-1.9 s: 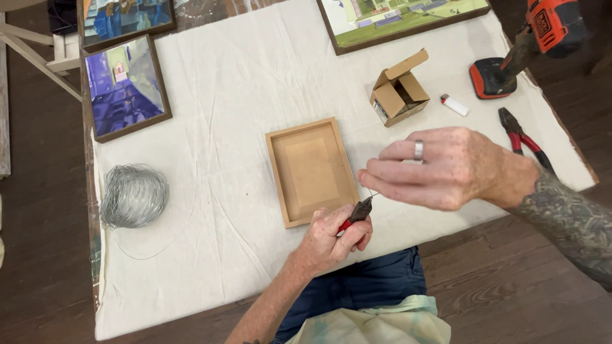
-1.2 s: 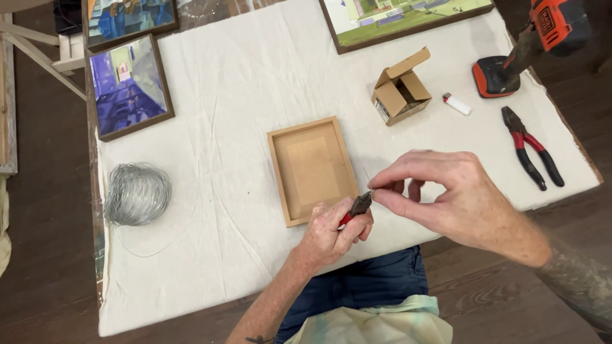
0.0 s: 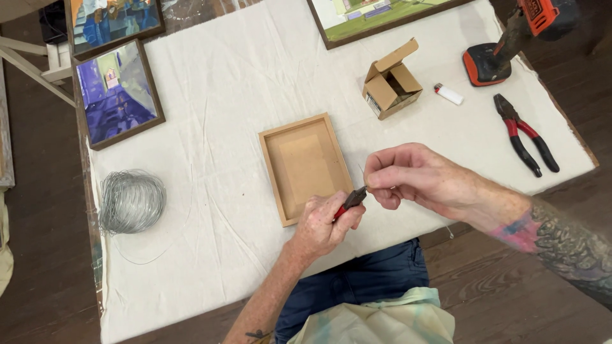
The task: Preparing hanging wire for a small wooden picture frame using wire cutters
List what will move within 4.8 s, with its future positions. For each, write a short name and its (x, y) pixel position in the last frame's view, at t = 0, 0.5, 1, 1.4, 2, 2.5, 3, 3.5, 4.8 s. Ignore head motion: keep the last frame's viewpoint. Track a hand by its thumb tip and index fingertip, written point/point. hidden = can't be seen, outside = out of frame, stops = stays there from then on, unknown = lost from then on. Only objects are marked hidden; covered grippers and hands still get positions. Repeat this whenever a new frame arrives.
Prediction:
small red-handled wire cutters: (347, 205) (343, 203) (325, 193) (337, 201) (340, 202) (341, 200) (343, 199) (341, 198) (346, 199)
short length of thin wire: (366, 184) (361, 183) (391, 167) (399, 174) (356, 181) (356, 178) (366, 180) (364, 174) (367, 174)
left hand: (363, 205)/(354, 220) (358, 204)/(351, 221) (333, 194)/(338, 209) (349, 200)/(343, 218) (351, 202)/(347, 216) (353, 202)/(350, 213) (353, 205)/(346, 214) (349, 201)/(350, 213) (355, 201)/(354, 215)
right hand: (370, 179)/(371, 191) (368, 181)/(365, 194) (404, 181)/(400, 172) (386, 203)/(372, 161) (360, 186)/(357, 179) (360, 183)/(354, 167) (369, 184)/(374, 181) (363, 186)/(367, 166) (376, 183)/(371, 167)

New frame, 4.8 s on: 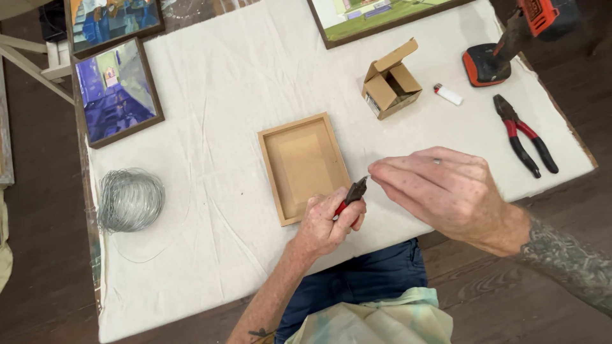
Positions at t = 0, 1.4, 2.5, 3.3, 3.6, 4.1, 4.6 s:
small red-handled wire cutters: (348, 200) (357, 205) (362, 209) (361, 205) stops
short length of thin wire: (369, 175) (381, 184) (387, 191) (387, 187) (386, 187) (437, 203) (384, 181)
left hand: (357, 202)/(356, 216) (366, 208)/(364, 222) (378, 210)/(370, 228) (370, 211)/(365, 219) (370, 209)/(368, 219) (373, 212)/(368, 220) (369, 208)/(369, 220)
right hand: (378, 184)/(373, 168) (391, 200)/(378, 196) (386, 182)/(393, 200) (392, 193)/(390, 199) (388, 207)/(382, 189) (392, 180)/(390, 197) (397, 190)/(388, 173)

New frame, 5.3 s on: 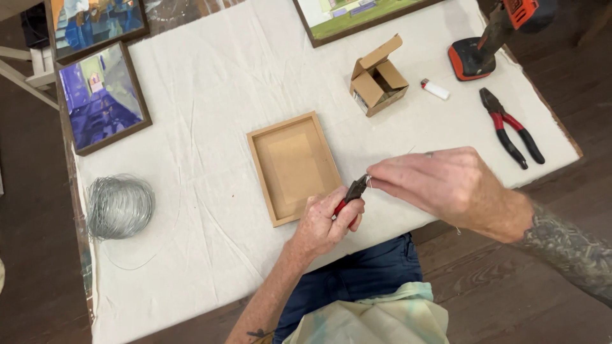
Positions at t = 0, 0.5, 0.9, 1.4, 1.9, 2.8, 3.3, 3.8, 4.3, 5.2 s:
small red-handled wire cutters: (348, 198) (347, 197) (349, 198) (351, 197) (363, 191) (382, 195) (379, 176) (381, 175) (380, 180) (378, 182)
short length of thin wire: (371, 179) (384, 175) (369, 174) (373, 177) (368, 161) (358, 136) (344, 131) (329, 138) (355, 156) (359, 132)
left hand: (357, 202)/(355, 216) (355, 202)/(357, 215) (358, 202)/(357, 216) (359, 203)/(359, 214) (355, 188)/(377, 223) (346, 175)/(348, 163) (368, 167)/(361, 155) (367, 170)/(361, 152) (366, 166)/(353, 139) (367, 178)/(354, 147)
right hand: (375, 190)/(373, 170) (376, 193)/(372, 154) (379, 184)/(373, 168) (377, 183)/(371, 190) (360, 197)/(338, 177) (384, 209)/(370, 206) (373, 181)/(369, 158) (376, 177)/(373, 169) (372, 184)/(371, 176) (362, 183)/(376, 194)

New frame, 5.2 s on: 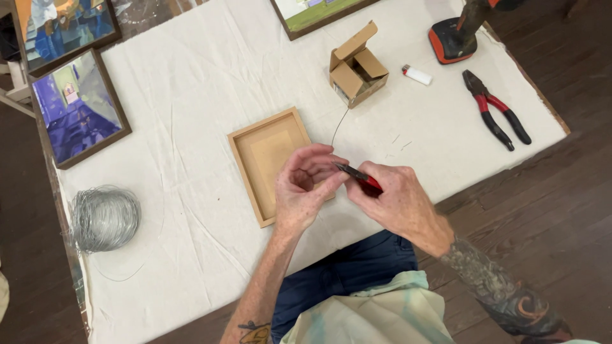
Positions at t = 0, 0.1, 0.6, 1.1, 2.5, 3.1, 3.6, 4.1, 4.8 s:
small red-handled wire cutters: (361, 178) (360, 174) (361, 176) (380, 159) (405, 179) (433, 143) (441, 143) stops
short length of thin wire: (337, 129) (331, 128) (326, 123) (333, 132) (376, 187) (325, 180) (364, 174) (416, 166) (418, 159)
large red-and-black pliers: (490, 105) (490, 105) (490, 105) (490, 105) (490, 105) (490, 105) (492, 105) (488, 128) (422, 156)
left hand: (348, 176)/(333, 145) (347, 173)/(333, 145) (332, 156)/(338, 151) (336, 162)/(343, 159) (372, 187)/(369, 181) (367, 192)/(366, 186) (366, 192)/(371, 178) (374, 183)/(374, 175) (356, 185)/(358, 182)
right hand: (345, 181)/(360, 190) (346, 175)/(363, 185) (349, 179)/(344, 185) (349, 175)/(349, 166) (380, 186)/(381, 189) (419, 154)/(430, 161) (468, 115)/(494, 98) (484, 143)/(472, 140) (388, 169)/(397, 156)

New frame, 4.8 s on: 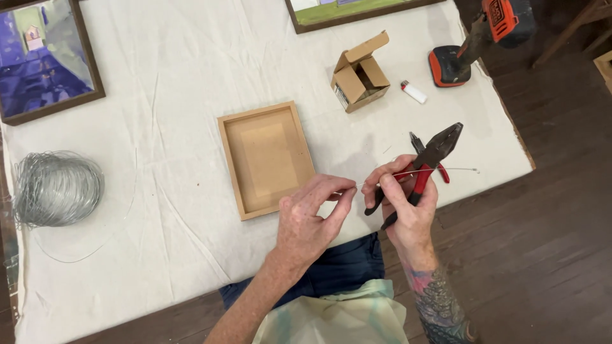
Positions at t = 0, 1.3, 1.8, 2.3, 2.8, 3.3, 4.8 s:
short length of thin wire: (416, 171) (424, 180) (460, 207) (455, 202) (457, 205) (471, 227) (273, 161)
large red-and-black pliers: (421, 169) (389, 178) (391, 175) (392, 166) (396, 172) (401, 181) (466, 137)
left hand: (352, 189)/(357, 186) (358, 180)/(360, 178) (380, 188)/(385, 187) (380, 193)/(379, 198) (380, 196)/(383, 197) (393, 207)/(393, 210) (235, 177)/(236, 181)
right hand: (384, 177)/(393, 166) (389, 184)/(366, 180) (370, 162)/(374, 147) (379, 144)/(385, 138) (380, 146)/(384, 143) (363, 152)/(383, 157) (454, 137)/(475, 133)

